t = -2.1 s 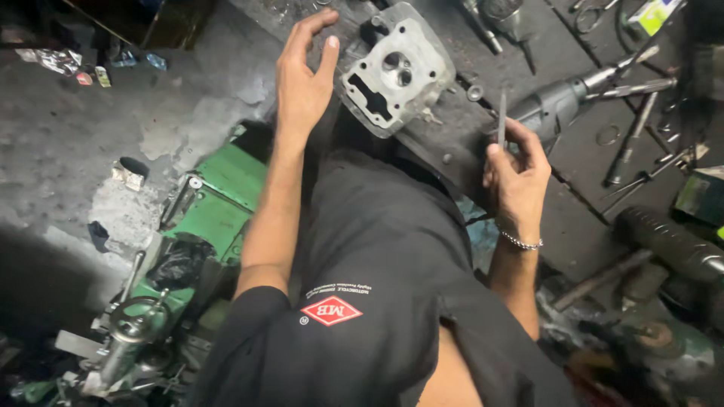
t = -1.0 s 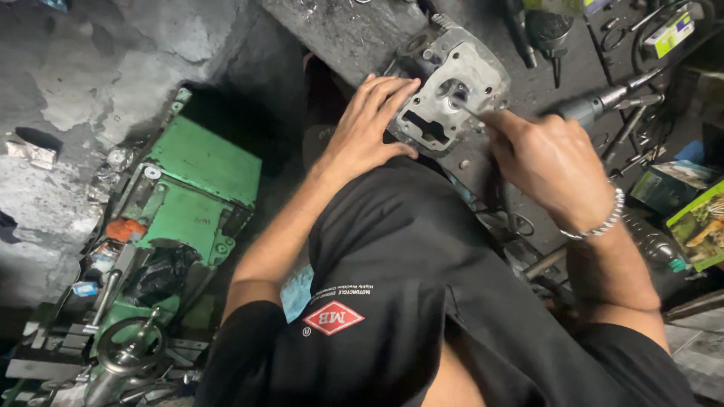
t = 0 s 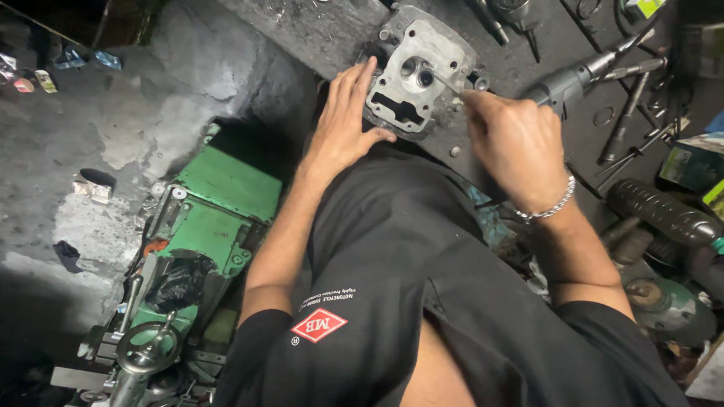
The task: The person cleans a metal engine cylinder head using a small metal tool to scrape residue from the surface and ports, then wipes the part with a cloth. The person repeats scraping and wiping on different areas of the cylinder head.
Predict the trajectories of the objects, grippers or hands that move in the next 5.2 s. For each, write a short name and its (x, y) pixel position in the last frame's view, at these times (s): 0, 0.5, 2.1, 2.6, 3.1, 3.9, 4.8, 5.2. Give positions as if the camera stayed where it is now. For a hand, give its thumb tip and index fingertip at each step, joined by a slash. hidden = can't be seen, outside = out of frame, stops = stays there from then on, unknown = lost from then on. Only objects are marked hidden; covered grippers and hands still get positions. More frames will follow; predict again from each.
grey metal engine cylinder head: (419, 75) (418, 75) (418, 71) (421, 71) (421, 71) (406, 70) (434, 90) (463, 103)
thin metal file: (447, 85) (437, 85) hidden (401, 99) outside hidden hidden hidden
left hand: (394, 141)/(370, 59) (396, 135)/(376, 53) (396, 132)/(375, 48) (414, 114)/(422, 87) outside (451, 121)/(455, 99) (395, 58)/(427, 13) (449, 106)/(490, 37)

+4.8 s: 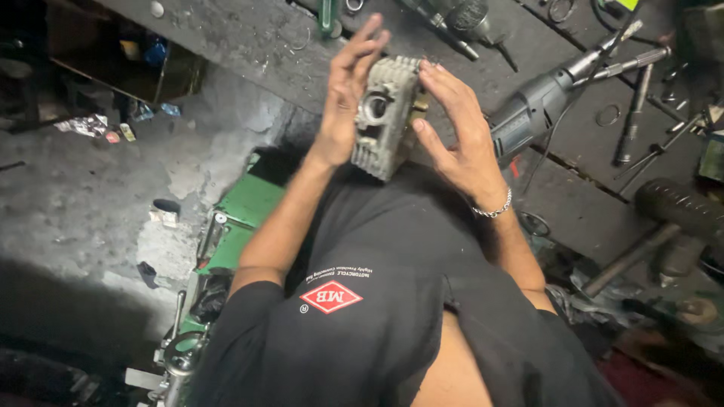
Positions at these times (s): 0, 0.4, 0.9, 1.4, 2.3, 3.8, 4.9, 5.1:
grey metal engine cylinder head: (387, 115) (412, 126) (438, 146) (431, 135) (419, 162) (421, 94) (412, 100) (414, 100)
left hand: (341, 94)/(373, 48) (390, 132)/(430, 63) (455, 170)/(488, 85) (417, 129)/(424, 95) (375, 132)/(364, 105) (436, 146)/(428, 56) (413, 61)/(422, 48) (416, 58)/(423, 45)
right hand: (416, 124)/(424, 76) (428, 128)/(434, 90) (458, 166)/(466, 149) (459, 180)/(472, 148) (461, 195)/(484, 143) (476, 114)/(491, 82) (471, 107)/(481, 85) (504, 73)/(510, 46)

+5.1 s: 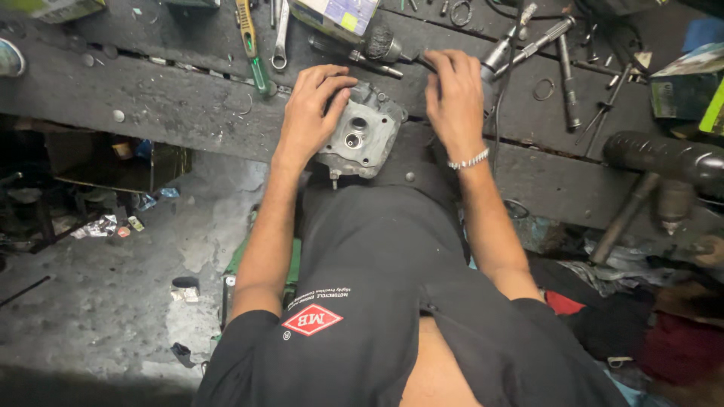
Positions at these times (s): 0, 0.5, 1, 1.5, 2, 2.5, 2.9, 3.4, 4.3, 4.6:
small dark tool bit: (427, 62) (427, 104) hidden hidden hidden hidden hidden hidden hidden hidden
right hand: (432, 82)/(428, 58) (432, 98)/(445, 90) (421, 126)/(429, 121) (410, 137)/(414, 128) (419, 134)/(422, 127) (421, 127)/(407, 102) (423, 123)/(411, 97) (420, 119)/(412, 105) (412, 122)/(405, 106) (390, 165)/(377, 148)

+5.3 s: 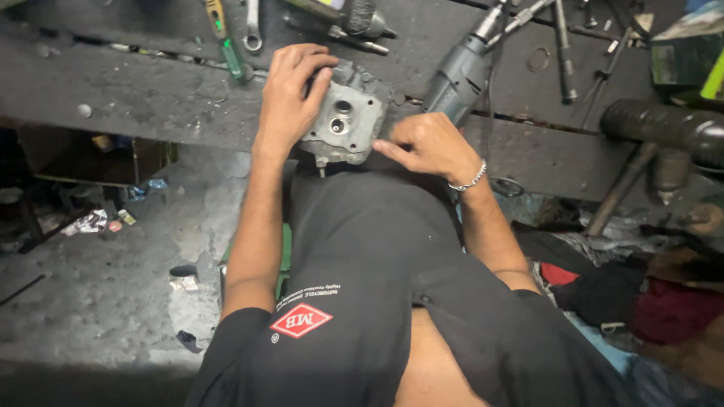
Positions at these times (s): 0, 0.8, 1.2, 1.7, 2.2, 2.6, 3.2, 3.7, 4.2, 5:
grey metal engine cylinder head: (342, 113) (319, 107) (319, 107) (342, 112) stops
yellow-handled scraper: (215, 16) (183, 29) (405, 111) (390, 131) (402, 122) (394, 136) (396, 109) (454, 78) (385, 141) (392, 113)
left hand: (328, 72)/(331, 62) (198, 27)/(182, 18) (367, 150)/(356, 125) (336, 79)/(340, 65) (338, 80)/(342, 68) (340, 79)/(343, 67) (341, 78)/(343, 65) (337, 80)/(341, 67) (338, 80)/(341, 66) (342, 76)/(344, 62)
right hand: (379, 146)/(389, 141) (400, 117)/(395, 109) (423, 64)/(382, 62) (393, 136)/(393, 120) (395, 132)/(399, 122) (397, 130)/(402, 118) (398, 129)/(404, 119) (432, 93)/(439, 82) (398, 137)/(398, 128) (399, 128)/(399, 118)

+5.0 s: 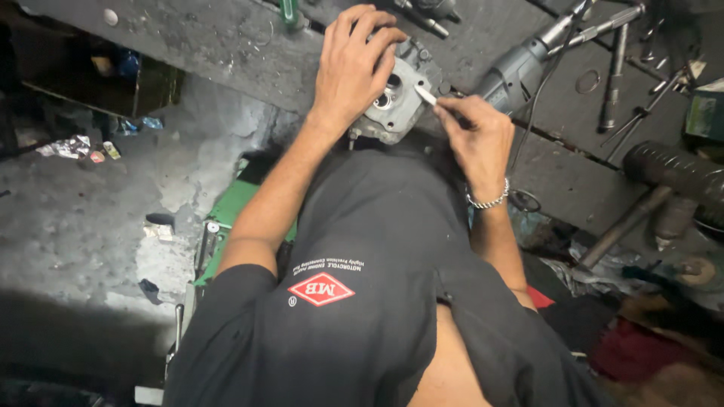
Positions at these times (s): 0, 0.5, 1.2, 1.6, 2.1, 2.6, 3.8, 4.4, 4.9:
grey metal engine cylinder head: (387, 92) (388, 90) (384, 79) (380, 78) (384, 87) (381, 80) (380, 80) (381, 75) (386, 70)
yellow-handled scraper: (433, 102) (427, 99) (450, 78) (464, 76) (408, 119) (434, 89) (414, 111) (462, 47) (446, 86)
left hand: (392, 51)/(398, 37) (395, 49)/(399, 37) (378, 79)/outside (347, 76)/(356, 10) (377, 46)/(413, 29) (367, 35)/(383, 17) (369, 28)/(384, 15) (362, 38)/(357, 13) (413, 103)/(377, 15)
right hand: (435, 119)/(438, 109) (428, 112)/(433, 102) (458, 86)/(464, 76) (463, 89)/(472, 74) (416, 129)/(417, 115) (424, 115)/(424, 103) (425, 111)/(422, 97) (456, 73)/(460, 60) (443, 91)/(449, 77)

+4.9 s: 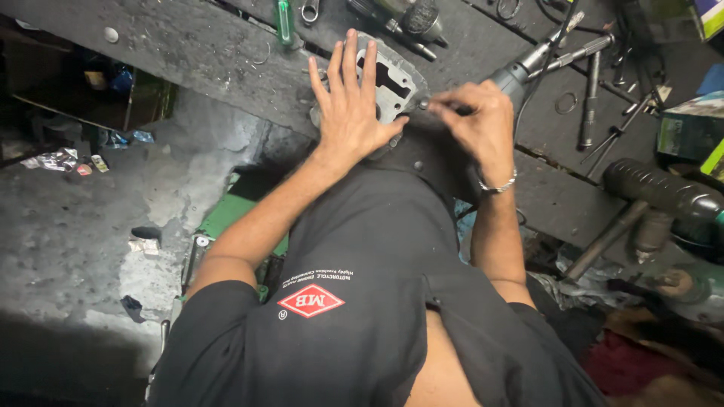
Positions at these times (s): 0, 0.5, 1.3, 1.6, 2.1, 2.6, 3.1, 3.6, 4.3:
yellow-handled scraper: (434, 106) (427, 107) (485, 62) (413, 105) (425, 116) (410, 108) (406, 110) (408, 108) (395, 133)
left hand: (404, 121)/(369, 40) (403, 118)/(372, 36) (389, 123)/(389, 38) (355, 114)/(379, 31) (378, 42)/(378, 7) unknown
right hand: (432, 110)/(437, 98) (432, 108)/(438, 95) (463, 66)/(469, 55) (420, 115)/(422, 99) (417, 119)/(415, 107) (415, 121)/(416, 108) (412, 125)/(412, 112) (413, 125)/(414, 111) (403, 138)/(405, 127)

